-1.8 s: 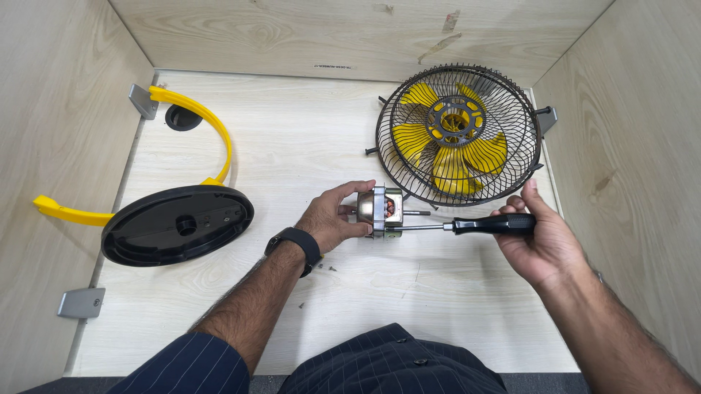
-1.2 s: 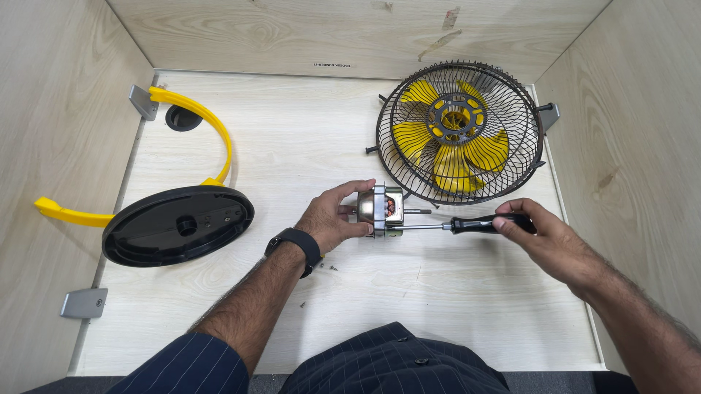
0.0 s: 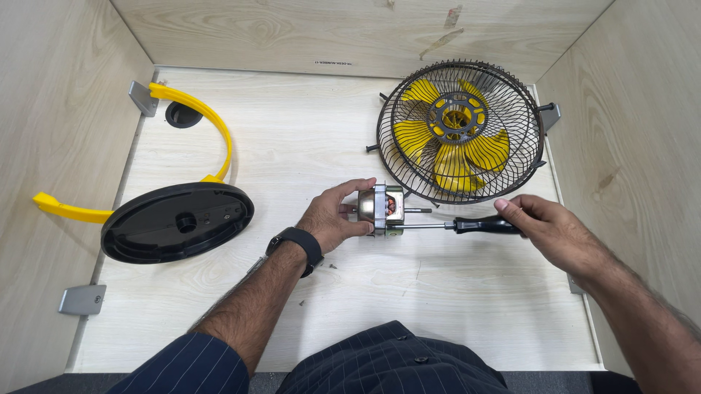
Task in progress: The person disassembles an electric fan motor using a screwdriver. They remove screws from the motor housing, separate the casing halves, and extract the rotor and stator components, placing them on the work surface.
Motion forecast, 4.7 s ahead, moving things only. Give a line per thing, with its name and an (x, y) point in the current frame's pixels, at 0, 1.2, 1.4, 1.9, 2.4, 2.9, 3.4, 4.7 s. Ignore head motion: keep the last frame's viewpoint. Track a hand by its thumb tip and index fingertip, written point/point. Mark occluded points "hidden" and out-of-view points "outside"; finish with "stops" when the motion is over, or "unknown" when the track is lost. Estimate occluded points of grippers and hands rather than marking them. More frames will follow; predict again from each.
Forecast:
right hand: (507, 204)/(507, 218) (505, 211)/(502, 214) (503, 214)/(503, 203) (524, 187)/(499, 209) (508, 207)/(508, 202) (532, 181)/(522, 181) (506, 212)/(511, 221) (505, 215)/(503, 203)

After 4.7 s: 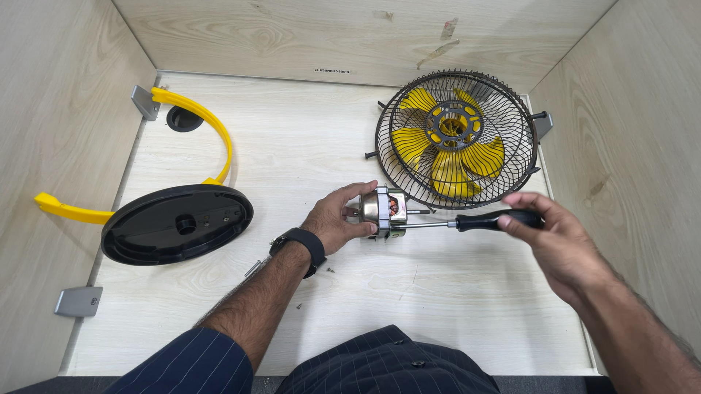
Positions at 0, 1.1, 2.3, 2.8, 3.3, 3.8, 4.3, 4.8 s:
black-handled screwdriver: (466, 222) (466, 221) (469, 220) (463, 230) (458, 245) (423, 234) (439, 302) (438, 299)
right hand: (504, 220)/(502, 208) (524, 195)/(511, 194) (542, 180)/(540, 184) (535, 177)/(502, 220) (499, 189)/(485, 215) (400, 235)/(406, 224) (405, 236)/(407, 244) (407, 231)/(408, 245)

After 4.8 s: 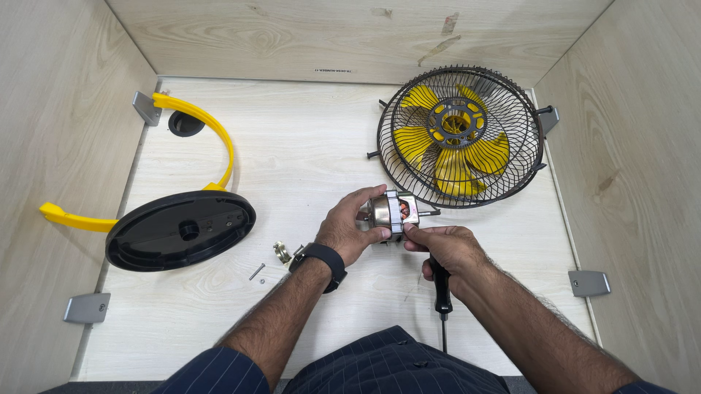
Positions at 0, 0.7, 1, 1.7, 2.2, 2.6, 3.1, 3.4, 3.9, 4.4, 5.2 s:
black-handled screwdriver: (442, 298) (440, 297) (440, 298) (438, 299) (438, 299) (437, 298) (437, 299) (436, 299) (436, 299) (428, 233) hidden
left hand: (391, 235)/(385, 189) (387, 220)/(364, 187) (391, 233)/(374, 233) (384, 220)/(375, 219) (384, 237)/(382, 225) (383, 231)/(380, 227) (385, 220)/(372, 226) (384, 217)/(370, 251) (384, 222)/(380, 239) (376, 219)/(368, 229) (371, 214)/(366, 220)
right hand: (409, 230)/(411, 244) (410, 229)/(410, 242) (410, 229)/(410, 242) (408, 229)/(407, 241) (409, 229)/(407, 242) (407, 229)/(407, 242) (406, 230)/(406, 242) (406, 229)/(406, 243) (404, 231)/(404, 243) (395, 233)/(428, 197) (389, 234)/(398, 202)

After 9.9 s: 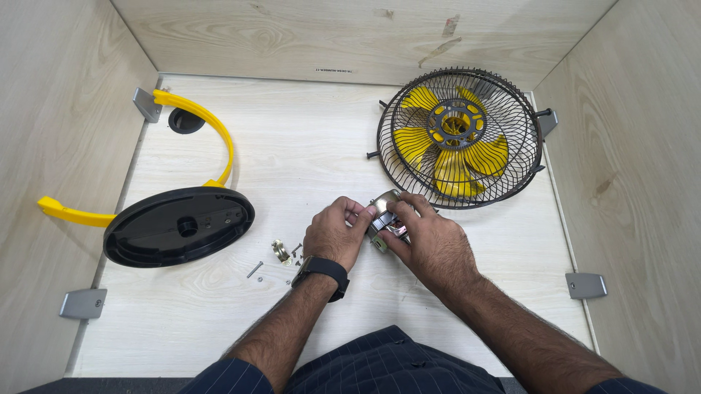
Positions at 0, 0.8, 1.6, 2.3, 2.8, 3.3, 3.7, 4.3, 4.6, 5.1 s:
left hand: (372, 211)/(361, 221) (365, 214)/(361, 218) (258, 268)/(259, 257) (268, 266)/(264, 257) (381, 230)/(365, 205) (381, 234)/(365, 226) (386, 239)/(371, 236) (396, 255)/(394, 243) (337, 255)/(342, 248) (235, 279)/(236, 273)
right hand: (386, 239)/(398, 210) (387, 240)/(398, 210) (387, 246)/(391, 213) (383, 247)/(391, 208) (383, 239)/(399, 207) (390, 244)/(406, 231) (394, 251)/(403, 239) (404, 259)/(413, 249) (385, 260)/(398, 225) (405, 257)/(405, 226)

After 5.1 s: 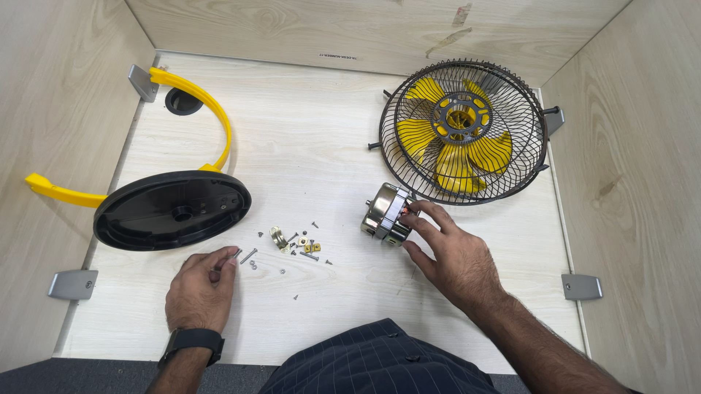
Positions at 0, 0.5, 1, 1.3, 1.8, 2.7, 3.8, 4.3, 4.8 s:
black-handled screwdriver: hidden (448, 293) (452, 302) (440, 280) (463, 230) (457, 220) (462, 205) stops
long silver bolt: (222, 264) (229, 261) (237, 258) stops
left hand: (232, 265)/(234, 259) (306, 230)/(306, 214) (374, 225)/(367, 192) (376, 226)/(369, 193) (371, 215)/(362, 192) (379, 213)/(370, 187) (374, 215)/(369, 190) stops
right hand: (406, 250)/(407, 218) (384, 242)/(397, 189) (381, 247)/(391, 194) (390, 227)/(405, 193) (539, 180)/(523, 199) (476, 225)/(475, 225) (485, 213)/(487, 205) (485, 217)/(490, 212) (478, 228)/(482, 211)

